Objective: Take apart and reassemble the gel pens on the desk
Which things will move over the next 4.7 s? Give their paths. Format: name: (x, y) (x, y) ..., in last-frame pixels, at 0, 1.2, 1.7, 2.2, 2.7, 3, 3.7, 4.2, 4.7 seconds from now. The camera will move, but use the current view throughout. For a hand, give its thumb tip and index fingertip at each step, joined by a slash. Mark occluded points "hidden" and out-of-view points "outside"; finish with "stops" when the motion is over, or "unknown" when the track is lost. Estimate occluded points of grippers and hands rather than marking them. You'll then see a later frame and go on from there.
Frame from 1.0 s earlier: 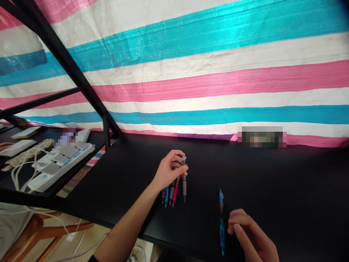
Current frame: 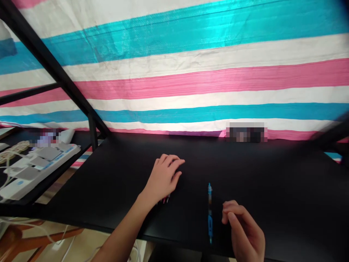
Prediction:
blue gel pen: (210, 211) (202, 218) (200, 216) (198, 215) (197, 212) (196, 213) (218, 214) (208, 213) (199, 212)
left hand: (179, 172)/(186, 163) (184, 214)/(192, 214) (177, 211)/(179, 214) (174, 209)/(175, 211) (169, 207)/(170, 208) (169, 208)/(170, 209) (161, 205)/(161, 206) (162, 205)/(163, 206) (172, 207)/(173, 210)
right hand: (231, 213)/(224, 217) (211, 221)/(209, 221) (214, 221)/(216, 218) (223, 215)/(222, 234) (222, 214)/(220, 223) (223, 213)/(219, 222) (246, 215)/(243, 216) (244, 216)/(241, 218) (224, 219)/(223, 218)

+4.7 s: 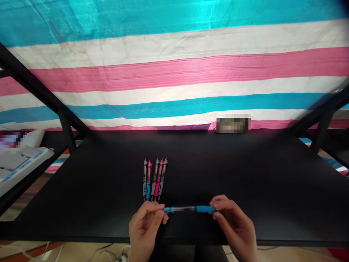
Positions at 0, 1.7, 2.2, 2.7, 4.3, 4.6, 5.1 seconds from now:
blue gel pen: (190, 209) (192, 211) (189, 215) (187, 206) (162, 168) (164, 168) (166, 173)
left hand: (162, 208)/(163, 210) (160, 210)/(166, 212) (159, 210)/(165, 218) (175, 198)/(167, 184) (167, 155)/(157, 146) (168, 156)/(159, 147) (172, 165)/(171, 153)
right hand: (215, 212)/(213, 211) (220, 213)/(214, 229) unknown

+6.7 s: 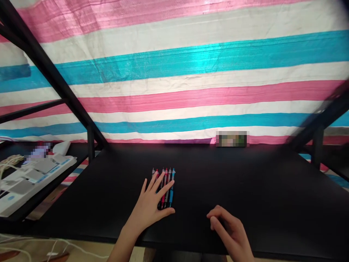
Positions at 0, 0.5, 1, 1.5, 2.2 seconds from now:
blue gel pen: (172, 188) (178, 194) (198, 204) (206, 203) (214, 210)
gray gel pen: (168, 188) (175, 187) (194, 198) (201, 198) (203, 213)
gray gel pen: (153, 177) (163, 184) (180, 195) (186, 196) (179, 201)
pink gel pen with blue grip: (156, 179) (166, 183) (184, 196) (191, 197) (191, 230)
gray gel pen: (162, 184) (170, 183) (189, 194) (196, 195) (196, 227)
pink gel pen: (165, 188) (173, 184) (192, 194) (199, 198) (199, 220)
left hand: (173, 208)/(174, 182) (184, 213)/(183, 188) (205, 237)/(205, 205) (214, 237)/(212, 202) (199, 226)/(193, 195)
right hand: (211, 215)/(208, 223) (211, 215)/(208, 221) (219, 212)/(214, 217) (224, 210)/(218, 216) (221, 210)/(216, 215)

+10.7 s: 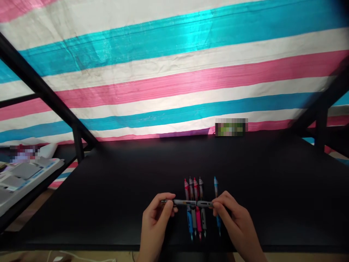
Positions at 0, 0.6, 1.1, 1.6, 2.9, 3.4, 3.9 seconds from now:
gray gel pen: (190, 203) (189, 206) (192, 208) (193, 208) (190, 209) (178, 202) (193, 206)
left hand: (171, 199)/(173, 198) (171, 201)/(172, 202) (171, 203)/(173, 203) (174, 204)/(175, 205) (173, 204)/(174, 205) (158, 199)/(159, 199) (164, 202)/(166, 202)
right hand: (215, 201)/(215, 217) (215, 206)/(211, 201) (218, 204)/(217, 219) (218, 201)/(219, 218) (214, 208)/(214, 212) (224, 204)/(226, 201) (221, 208)/(221, 207)

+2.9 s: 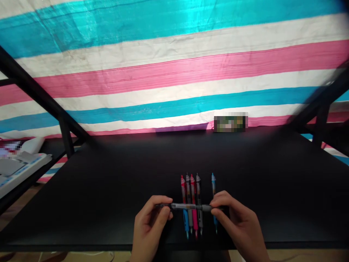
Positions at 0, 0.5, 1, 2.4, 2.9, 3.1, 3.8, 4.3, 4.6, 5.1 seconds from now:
gray gel pen: (187, 207) (174, 199) (189, 203) (187, 204) (186, 204) (185, 205) (196, 205) (166, 189) (142, 187) (144, 191)
left hand: (168, 204)/(169, 204) (152, 200)/(153, 198) (159, 201)/(161, 201) (169, 203)/(168, 203) (167, 203)/(168, 202) (168, 201)/(169, 201) (173, 202)/(173, 193) (162, 177)/(147, 157) (140, 174)/(128, 163) (141, 176)/(130, 168)
right hand: (211, 207)/(211, 211) (222, 203)/(224, 200) (219, 207)/(219, 206) (212, 206)/(206, 198) (209, 208)/(206, 202) (210, 205)/(210, 218) (224, 203)/(225, 229) (223, 205)/(212, 212) (222, 203)/(215, 211) (223, 204)/(219, 213)

